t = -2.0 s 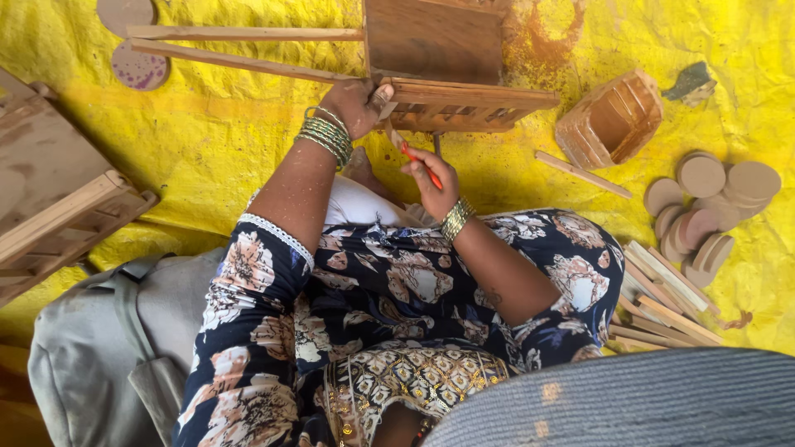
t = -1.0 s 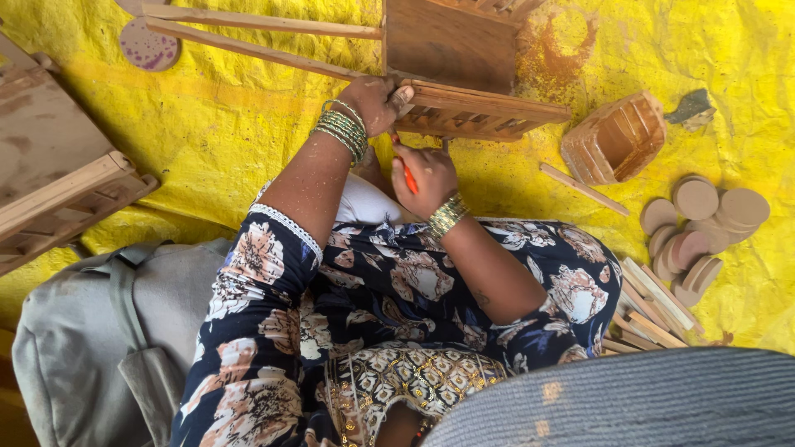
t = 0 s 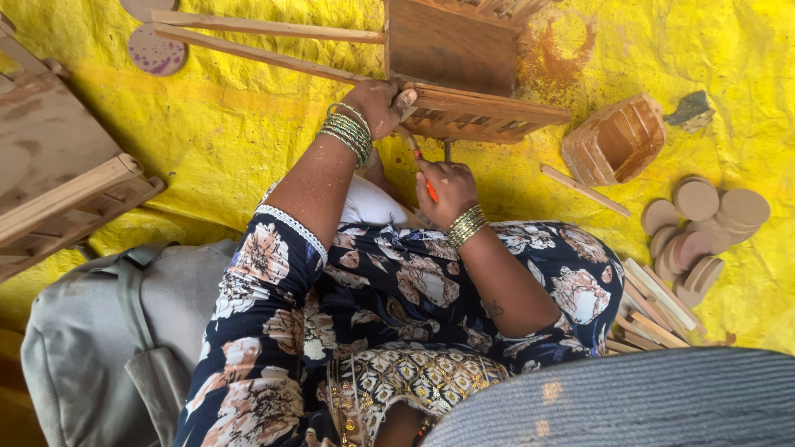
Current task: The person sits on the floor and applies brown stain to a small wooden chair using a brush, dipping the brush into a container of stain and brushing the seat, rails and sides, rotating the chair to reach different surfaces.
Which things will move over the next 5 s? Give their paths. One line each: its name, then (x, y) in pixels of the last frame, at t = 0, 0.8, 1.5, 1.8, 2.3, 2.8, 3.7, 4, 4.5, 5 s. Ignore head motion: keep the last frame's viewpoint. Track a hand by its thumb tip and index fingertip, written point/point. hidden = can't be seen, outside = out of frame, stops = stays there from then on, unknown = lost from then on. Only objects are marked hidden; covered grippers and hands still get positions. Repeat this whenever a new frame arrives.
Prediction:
stained wooden cart-like chair with long shafts: (452, 60) (452, 55) (450, 55) (450, 57) (451, 54) (451, 53) (451, 50) (454, 48) (450, 53) (433, 60)
orange-handled paintbrush: (420, 164) (426, 162) (431, 154) (413, 172) (438, 161) (494, 161) (449, 160) (426, 156) (438, 140) (400, 160)
left hand: (415, 93)/(394, 98) (415, 88)/(397, 93) (411, 88)/(396, 90) (412, 87)/(395, 86) (414, 87)/(398, 84) (414, 86)/(397, 87) (417, 76)/(406, 79) (420, 75)/(402, 80) (411, 77)/(384, 80) (364, 91)/(344, 94)
right hand: (421, 173)/(418, 164) (427, 184)/(425, 169) (433, 171)/(431, 158) (418, 191)/(415, 179) (442, 180)/(438, 168) (491, 174)/(492, 161) (453, 179)/(453, 165) (427, 178)/(426, 159) (450, 147)/(442, 132) (399, 164)/(396, 148)

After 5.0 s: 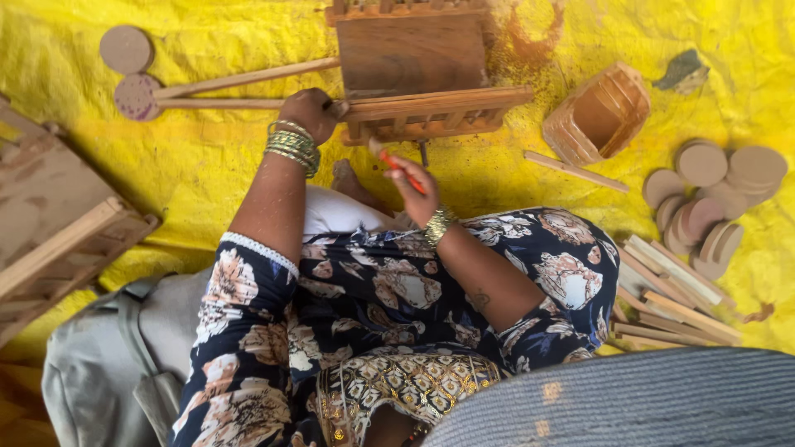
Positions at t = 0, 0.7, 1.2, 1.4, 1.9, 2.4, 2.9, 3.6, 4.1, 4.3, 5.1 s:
stained wooden cart-like chair with long shafts: (412, 62) (390, 61) (394, 63) (396, 64) (403, 60) (427, 51) (446, 39) (447, 40) (444, 42) (440, 42) (440, 48)
orange-handled paintbrush: (395, 165) (351, 170) (360, 167) (361, 166) (382, 161) (397, 167) (417, 155) (416, 157) (428, 167) (419, 156) (420, 160)
left hand: (350, 103)/(332, 109) (309, 105)/(292, 112) (317, 101)/(302, 110) (322, 100)/(306, 108) (335, 100)/(322, 107) (389, 89)/(381, 91) (432, 75)/(419, 81) (432, 79)/(418, 82) (426, 83)/(412, 92) (421, 89)/(413, 88) (418, 81)/(403, 88)
right hand: (394, 169)/(390, 154) (353, 182)/(350, 162) (362, 178)/(359, 160) (363, 180)/(359, 163) (384, 171)/(383, 158) (398, 187)/(397, 175) (413, 158)/(416, 155) (410, 166)/(410, 156) (421, 179)/(423, 171) (409, 159)/(410, 154) (424, 182)/(410, 168)

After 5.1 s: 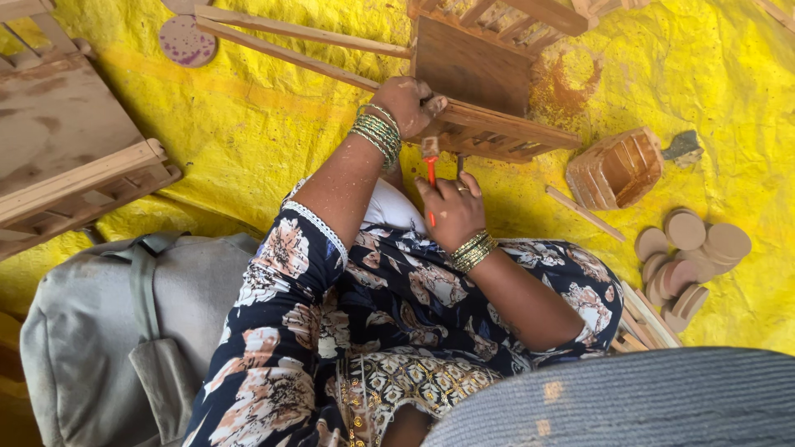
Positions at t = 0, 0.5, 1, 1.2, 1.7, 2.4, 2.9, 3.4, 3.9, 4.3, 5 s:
orange-handled paintbrush: (431, 174) (418, 148) (420, 150) (434, 159) (426, 164) (416, 164) (432, 164) (412, 180) (409, 185) (419, 184) (508, 182)
left hand: (446, 100)/(428, 102) (446, 103)/(431, 103) (454, 105)/(434, 104) (455, 106)/(434, 104) (449, 107)/(436, 103) (447, 108)/(434, 103) (444, 105)/(432, 103) (442, 104)/(429, 99) (433, 107)/(418, 104) (431, 109)/(421, 104) (415, 116)/(406, 107)
right hand: (430, 196)/(420, 179) (412, 178)/(410, 174) (415, 180)/(414, 166) (431, 188)/(425, 171) (421, 189)/(421, 181) (409, 178)/(412, 175) (424, 185)/(421, 176) (409, 193)/(408, 189) (410, 202)/(405, 199) (413, 201)/(412, 196) (506, 204)/(502, 195)

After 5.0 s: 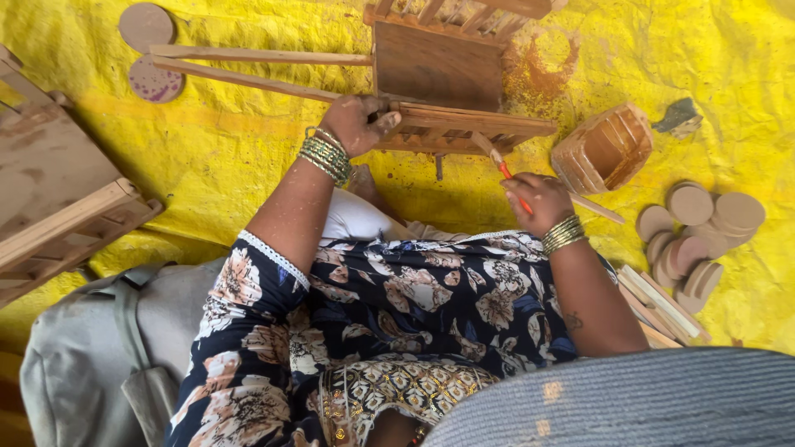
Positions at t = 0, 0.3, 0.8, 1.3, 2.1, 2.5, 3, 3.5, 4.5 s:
stained wooden cart-like chair with long shafts: (439, 75) (431, 75) (424, 78) (425, 77) (419, 72) (417, 71) (413, 73) (392, 68) (389, 72)
orange-handled paintbrush: (504, 171) (428, 177) (466, 176) (453, 180) (541, 139) (548, 123) (527, 127) (458, 164) (508, 19)
left hand: (399, 118)/(390, 109) (378, 113)/(369, 110) (360, 118)/(351, 115) (366, 122)/(356, 115) (352, 122)/(330, 114) (347, 118)/(320, 124) (335, 106)/(324, 115) (300, 32)/(291, 37) (385, 111)/(311, 94)
right hand: (505, 194)/(501, 186) (429, 206)/(426, 194) (466, 194)/(465, 187) (451, 199)/(450, 191) (545, 152)/(546, 144) (548, 126)/(545, 121) (513, 126)/(522, 125) (444, 175)/(456, 167) (487, 31)/(506, 7)

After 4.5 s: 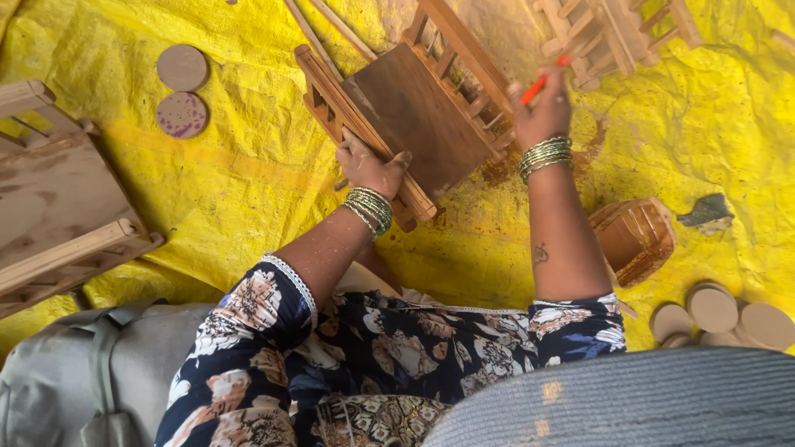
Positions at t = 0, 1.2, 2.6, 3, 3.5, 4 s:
stained wooden cart-like chair with long shafts: (416, 119) (421, 150) (370, 137) (353, 130) (348, 128) (357, 132)
orange-handled paintbrush: (542, 84) (603, 233) (575, 238) (556, 237) (555, 234) (572, 234)
left hand: (408, 156)/(338, 130) (368, 149)/(354, 93) (286, 136)/(272, 126) (266, 131)/(249, 123) (259, 130)/(245, 119) (269, 133)/(254, 120)
right hand: (519, 92)/(541, 73) (611, 224)/(598, 220) (586, 231)/(585, 233) (569, 232)/(560, 232) (569, 230)/(561, 230) (592, 226)/(583, 231)

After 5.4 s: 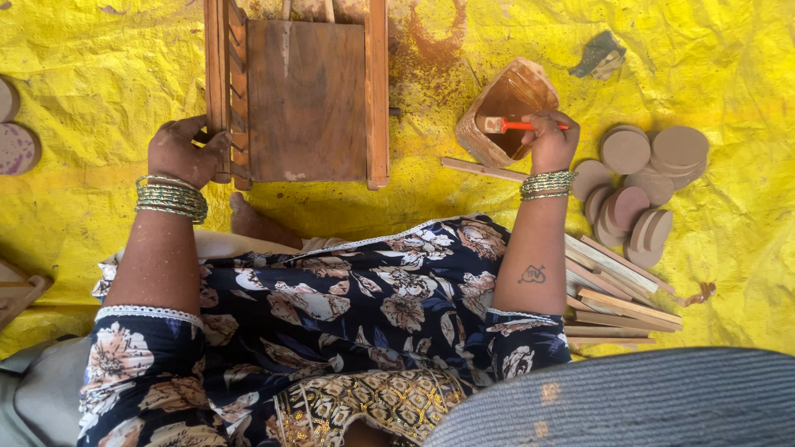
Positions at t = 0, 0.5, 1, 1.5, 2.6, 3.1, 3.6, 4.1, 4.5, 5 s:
stained wooden cart-like chair with long shafts: (306, 99) (305, 99) (319, 97) (330, 96) (331, 104) (314, 115) (320, 108) (321, 108) (322, 108) (323, 102)
orange-handled paintbrush: (518, 125) (518, 125) (541, 124) (541, 128) (317, 155) (311, 157) (301, 162) (309, 163) (308, 162) (317, 152)
left hand: (228, 137)/(213, 126) (227, 137)/(207, 122) (227, 117)/(216, 110) (252, 122)/(242, 111) (241, 127)/(236, 121) (220, 137)/(214, 132) (226, 134)/(220, 128) (228, 134)/(224, 129) (230, 132)/(225, 127) (233, 122)/(227, 116)
right hand: (537, 117)/(529, 120) (538, 117)/(531, 119) (561, 113)/(553, 115) (567, 119)/(559, 121) (339, 159)/(331, 156) (330, 160)/(323, 158) (332, 164)/(324, 164) (336, 166)/(331, 169) (336, 169)/(331, 169) (349, 159)/(342, 158)

